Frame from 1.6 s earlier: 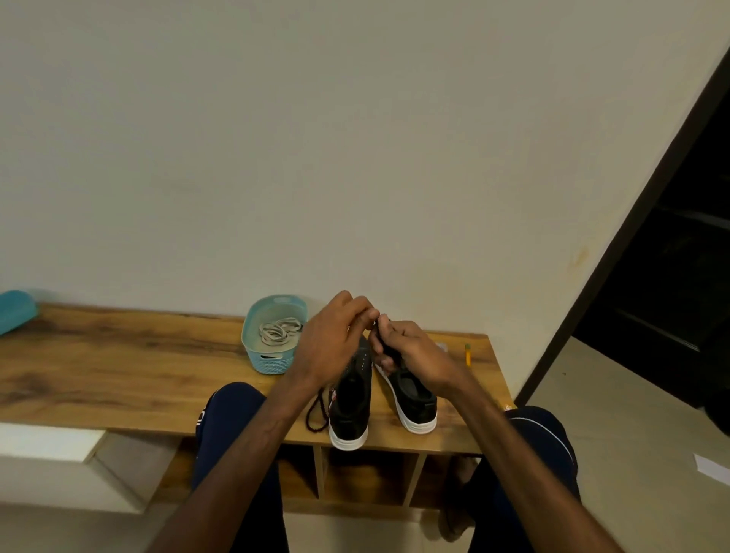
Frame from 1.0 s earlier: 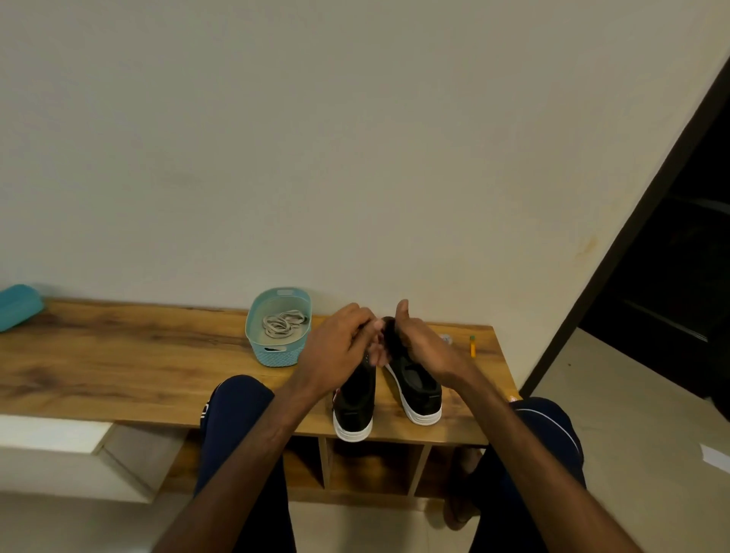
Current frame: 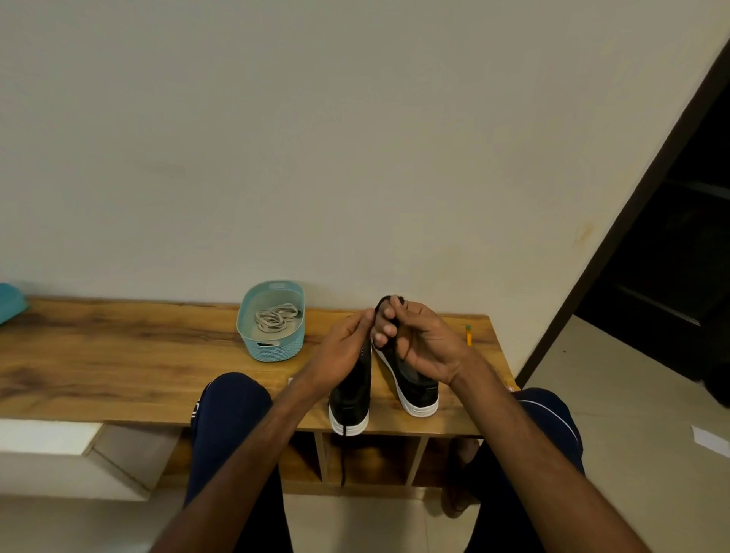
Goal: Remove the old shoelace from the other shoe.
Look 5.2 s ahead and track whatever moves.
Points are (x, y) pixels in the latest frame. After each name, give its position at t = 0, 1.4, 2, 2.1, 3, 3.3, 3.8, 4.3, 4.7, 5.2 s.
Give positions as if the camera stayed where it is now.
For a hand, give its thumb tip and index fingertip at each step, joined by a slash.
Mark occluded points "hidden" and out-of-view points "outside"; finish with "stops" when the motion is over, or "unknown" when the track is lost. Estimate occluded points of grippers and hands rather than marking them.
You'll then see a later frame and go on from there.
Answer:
black shoelace: (382, 310) (375, 338) (371, 372) (372, 350) (370, 398) (369, 411) (373, 415) (378, 400) (380, 403) (375, 402)
left hand: (374, 312)/(390, 327) (375, 362)/(381, 377) (356, 329)/(351, 343) (355, 336)/(359, 354) (363, 392)/(349, 372) (373, 396)/(384, 395) (377, 400)/(380, 409) (375, 378)/(379, 399) (369, 377)/(379, 399) (366, 383)/(373, 391)
right hand: (386, 299)/(380, 321) (410, 292)/(352, 332) (380, 315)/(358, 380) (384, 309)/(354, 362) (354, 389)/(344, 394) (356, 392)/(341, 396) (364, 407)/(348, 413) (366, 399)/(353, 400) (377, 374)/(372, 391) (378, 374)/(359, 386)

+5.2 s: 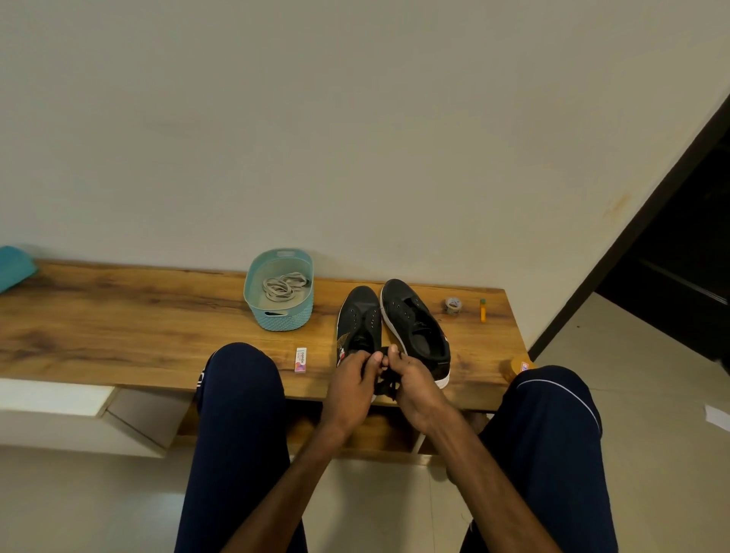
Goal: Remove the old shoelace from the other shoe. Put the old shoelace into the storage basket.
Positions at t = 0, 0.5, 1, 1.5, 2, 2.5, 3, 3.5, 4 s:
black shoelace: (386, 376) (395, 372) (393, 366) (400, 360) (385, 342) (379, 337) (327, 276) (279, 293) (280, 308)
left hand: (377, 357)/(384, 365) (393, 368)/(384, 352) (390, 371)/(375, 361) (401, 374)/(380, 362) (383, 355)/(380, 362) (382, 353)/(376, 355) (242, 294)/(243, 274) (235, 293)/(242, 262) (247, 296)/(249, 265)
right hand: (390, 348)/(370, 359) (408, 353)/(375, 361) (408, 341)/(388, 344) (413, 341)/(397, 346) (403, 334)/(374, 328) (386, 336)/(369, 333) (329, 273)/(319, 275) (286, 292)/(285, 294) (287, 305)/(291, 299)

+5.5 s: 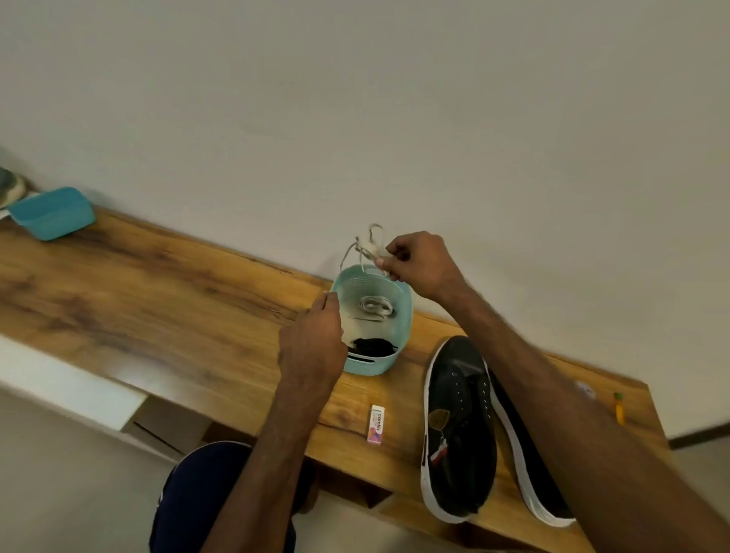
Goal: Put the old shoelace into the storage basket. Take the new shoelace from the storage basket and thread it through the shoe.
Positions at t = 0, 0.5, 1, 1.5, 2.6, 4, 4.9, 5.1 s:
white shoelace: (372, 247) (544, 362) (562, 429) (545, 467) (608, 462) (644, 464) (667, 445) (670, 422)
black sneaker with white sole: (532, 456) (532, 456) (532, 456) (538, 474) (555, 490) stops
left hand: (340, 328)/(334, 288) (463, 395)/(454, 363) (514, 485)/(519, 461) (522, 466)/(525, 439) (573, 456)/(576, 451) (635, 401)/(618, 394) (710, 394)/(699, 390) outside/(718, 351)
right hand: (378, 262)/(387, 266) (554, 388)/(557, 388) (575, 458)/(575, 450) (558, 496)/(556, 492) (638, 449)/(607, 453) (700, 438)/(687, 436) outside outside

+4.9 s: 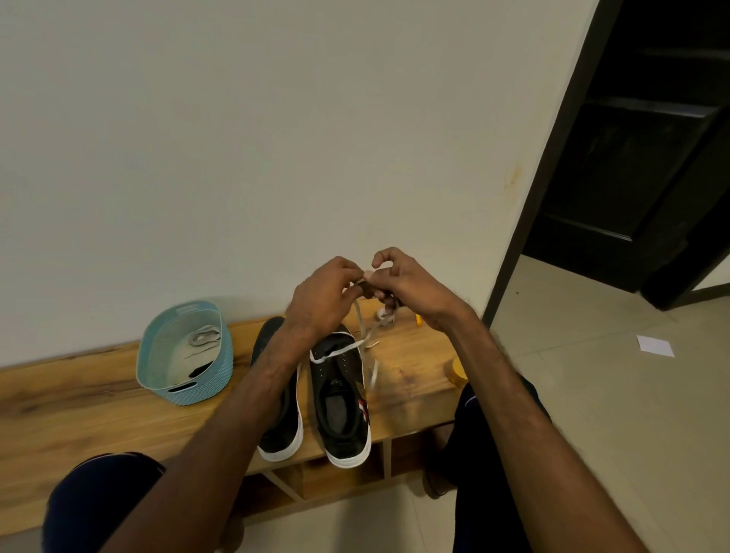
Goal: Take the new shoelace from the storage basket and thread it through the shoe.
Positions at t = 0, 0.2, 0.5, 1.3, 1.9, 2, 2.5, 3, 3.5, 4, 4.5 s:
white shoelace: (365, 325) (353, 310) (348, 286) (396, 344) (322, 314) (333, 312) (395, 322) (393, 361) (383, 363) (383, 396) (383, 399)
black sneaker with white sole: (340, 396) (340, 396) (340, 396) (340, 396) (340, 396) (340, 396) (340, 396) (344, 388) (329, 406) stops
left hand: (363, 281)/(367, 281) (351, 244)/(355, 253) (274, 233)/(298, 234) (357, 326)/(350, 304) (233, 315)/(226, 326) (247, 305)/(241, 322) (384, 315)/(385, 310) (350, 360)/(329, 356) (341, 369)/(323, 374) (335, 372)/(336, 374) (339, 379)/(343, 369)
right hand: (366, 271)/(372, 266) (351, 257)/(356, 252) (361, 286)/(361, 312) (356, 300)/(368, 327) (393, 305)/(402, 328) (398, 309)/(404, 334) (406, 342)/(402, 347) (385, 303)/(393, 308) (365, 301)/(371, 304) (354, 367)/(353, 363) (352, 363)/(353, 367)

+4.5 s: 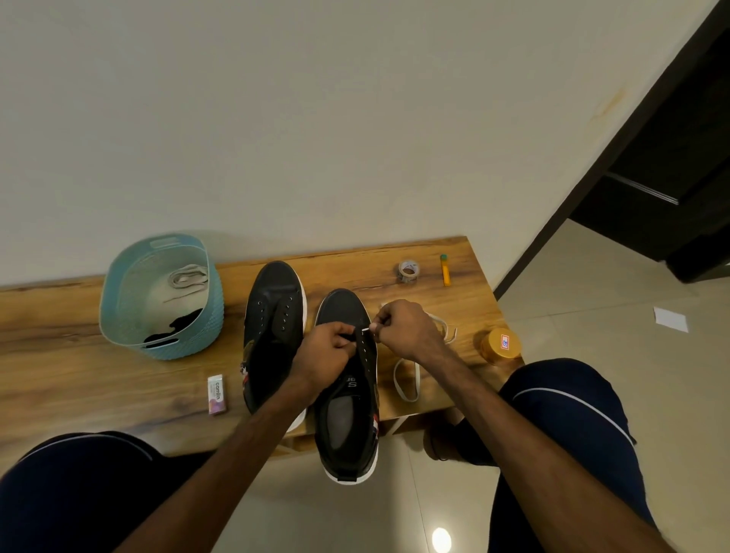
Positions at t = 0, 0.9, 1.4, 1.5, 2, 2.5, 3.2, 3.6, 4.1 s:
white shoelace: (407, 374) (408, 372) (425, 334) (425, 333) (420, 330) (420, 329) (423, 330) (421, 330) (318, 306)
left hand: (354, 347)/(359, 334) (321, 315)/(325, 314) (342, 335)/(321, 326) (342, 337)/(321, 332) (312, 336)/(324, 339) (314, 319)/(317, 321) (316, 311)/(321, 321) (338, 331)/(324, 316) (291, 275)/(309, 285)
right hand: (371, 328)/(373, 333) (362, 317)/(353, 319) (344, 321)/(343, 323) (343, 326)/(341, 328) (335, 331)/(334, 334) (331, 346)/(337, 343) (337, 352)/(339, 328) (338, 349)/(342, 323) (338, 347)/(342, 321)

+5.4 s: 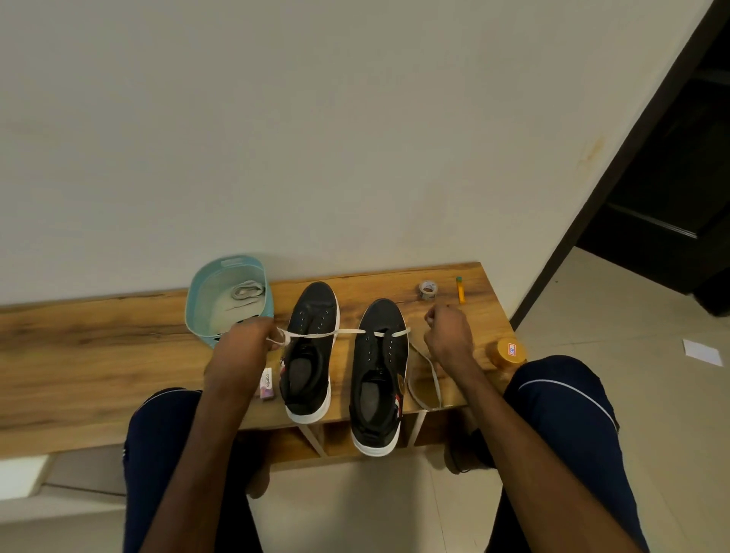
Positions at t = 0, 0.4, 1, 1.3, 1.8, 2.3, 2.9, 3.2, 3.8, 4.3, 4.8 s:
white shoelace: (376, 333) (377, 342) (387, 241) (392, 223) (354, 343) (354, 331) (363, 336) (389, 332) (402, 222) (400, 226) (381, 342)
left hand: (270, 341)/(278, 336) (221, 243)/(219, 244) (324, 39)/(336, 50) (356, 43)/outside (326, 193)/(334, 185) (375, 356)/(380, 361) (377, 359)/(380, 363) (363, 335)/(368, 331) (357, 26)/(357, 26) (367, 29)/(364, 31) (327, 277)/(325, 280)
right hand: (433, 323)/(431, 314) (411, 222)/(406, 218) (360, 34)/(357, 23) (379, 14)/outside (426, 192)/(422, 180) (395, 333)/(400, 330) (402, 329)/(406, 336) (412, 311)/(407, 313) (394, 4)/outside outside (445, 243)/(440, 239)

